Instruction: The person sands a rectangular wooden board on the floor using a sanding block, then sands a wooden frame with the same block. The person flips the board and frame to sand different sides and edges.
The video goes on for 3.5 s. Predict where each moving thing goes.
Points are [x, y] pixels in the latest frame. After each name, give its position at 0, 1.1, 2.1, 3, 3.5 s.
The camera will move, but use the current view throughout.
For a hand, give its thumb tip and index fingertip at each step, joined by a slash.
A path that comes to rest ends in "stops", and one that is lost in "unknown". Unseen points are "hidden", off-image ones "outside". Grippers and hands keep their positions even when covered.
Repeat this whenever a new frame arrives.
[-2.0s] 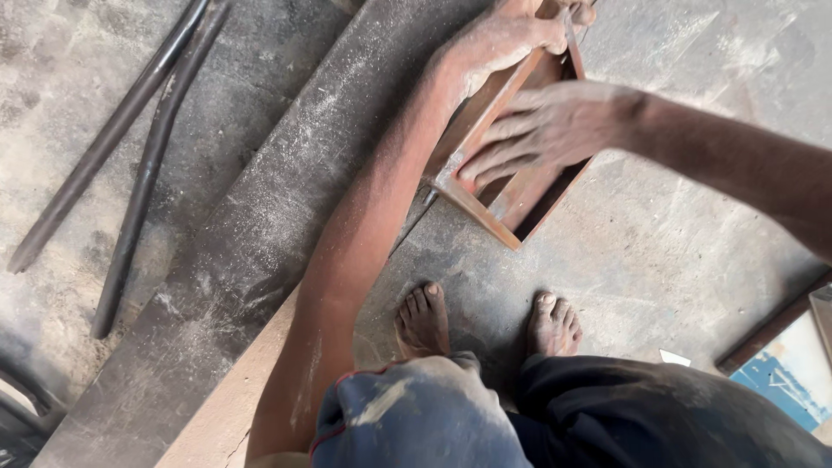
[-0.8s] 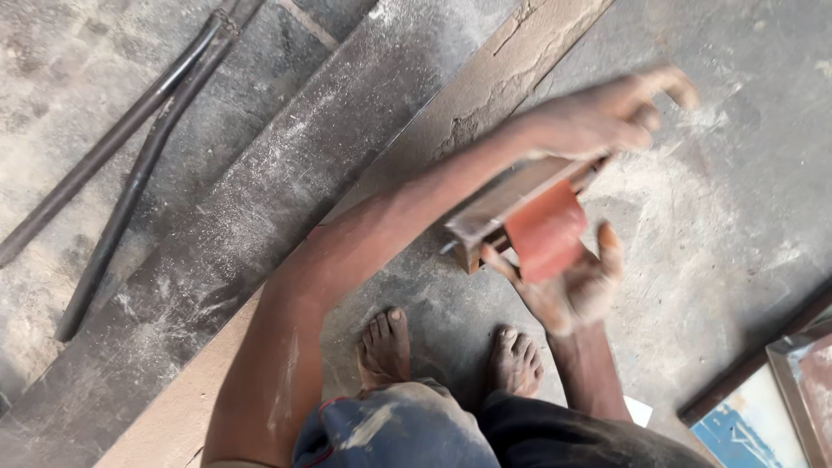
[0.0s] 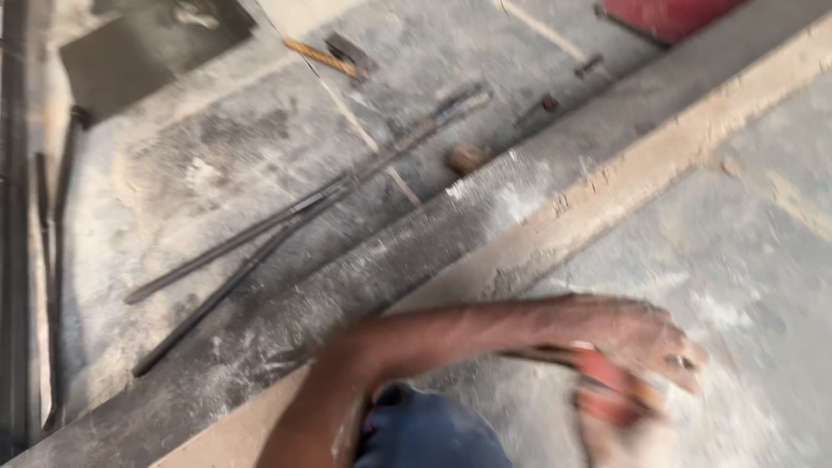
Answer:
brown rectangular tray-like frame: [553, 356] [546, 354] [539, 360] [581, 359] [556, 330]
red-orange sandpaper piece: [611, 385] [592, 362] [573, 349] [609, 369] [629, 380]
left hand: [669, 378]/[706, 385] [714, 330]/[715, 323] [717, 324]/[692, 318] [717, 353]/[682, 335] [674, 316]/[664, 301]
right hand: [645, 372]/[629, 343] [619, 319]/[610, 296] [582, 367]/[563, 358] [516, 385]/[500, 368] [619, 389]/[629, 365]

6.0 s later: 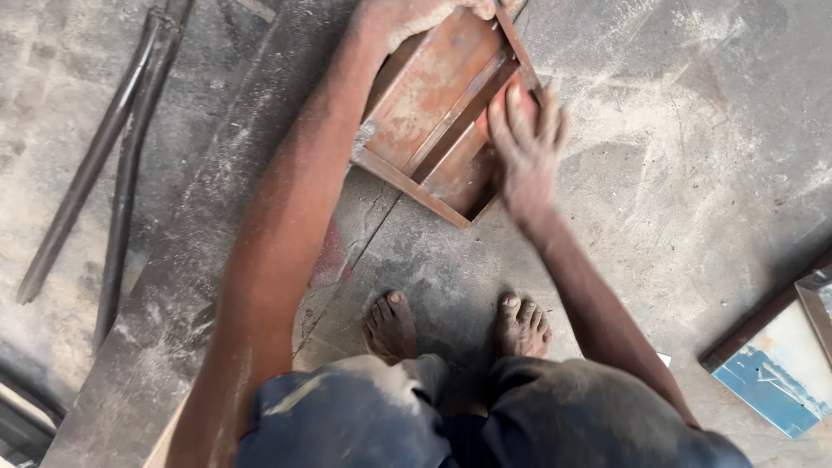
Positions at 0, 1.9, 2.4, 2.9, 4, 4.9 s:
brown rectangular tray-like frame: [445, 120] [457, 111] [457, 113] [456, 119] [460, 121] [473, 122]
red-orange sandpaper piece: [510, 104] [453, 179] [447, 173] [482, 126] hidden [400, 163]
left hand: [499, 18]/[502, 10] [486, 23]/[491, 17] [509, 21]/[519, 13] [493, 8]/[494, 3] outside outside
right hand: [500, 160]/[473, 120] [496, 213]/[456, 163] [484, 199]/[486, 139] [484, 171]/[494, 128] [465, 101]/[466, 42] [423, 188]/[403, 140]

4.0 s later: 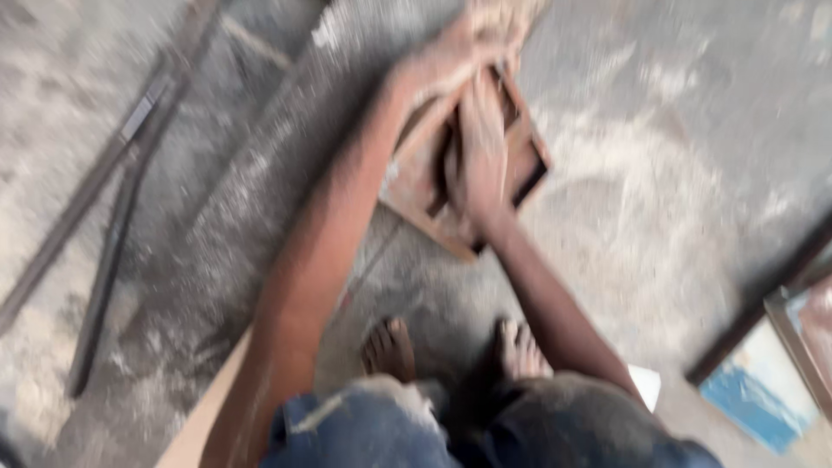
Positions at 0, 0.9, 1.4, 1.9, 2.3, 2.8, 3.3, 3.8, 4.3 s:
brown rectangular tray-like frame: [455, 159] [467, 159] [487, 185] [523, 148] [521, 156] [517, 157] [505, 161] [467, 202] [473, 209]
red-orange sandpaper piece: hidden [404, 194] [499, 189] [492, 185] [487, 182] [490, 174] [471, 197] [495, 212] [496, 229]
left hand: [518, 43]/[520, 27] [510, 46]/[506, 38] [527, 114]/[519, 54] [501, 131]/[488, 75] [497, 153]/[482, 99] [487, 161]/[475, 102] [465, 171]/[442, 98] [415, 280]/[422, 205] [448, 314]/[417, 213]
right hand: [461, 140]/[463, 89] [425, 218]/[409, 174] [497, 219]/[514, 177] [479, 176]/[482, 128] [488, 187]/[482, 148] [504, 185]/[490, 155] [487, 212]/[467, 180] [492, 236]/[493, 202] [499, 246]/[493, 208]

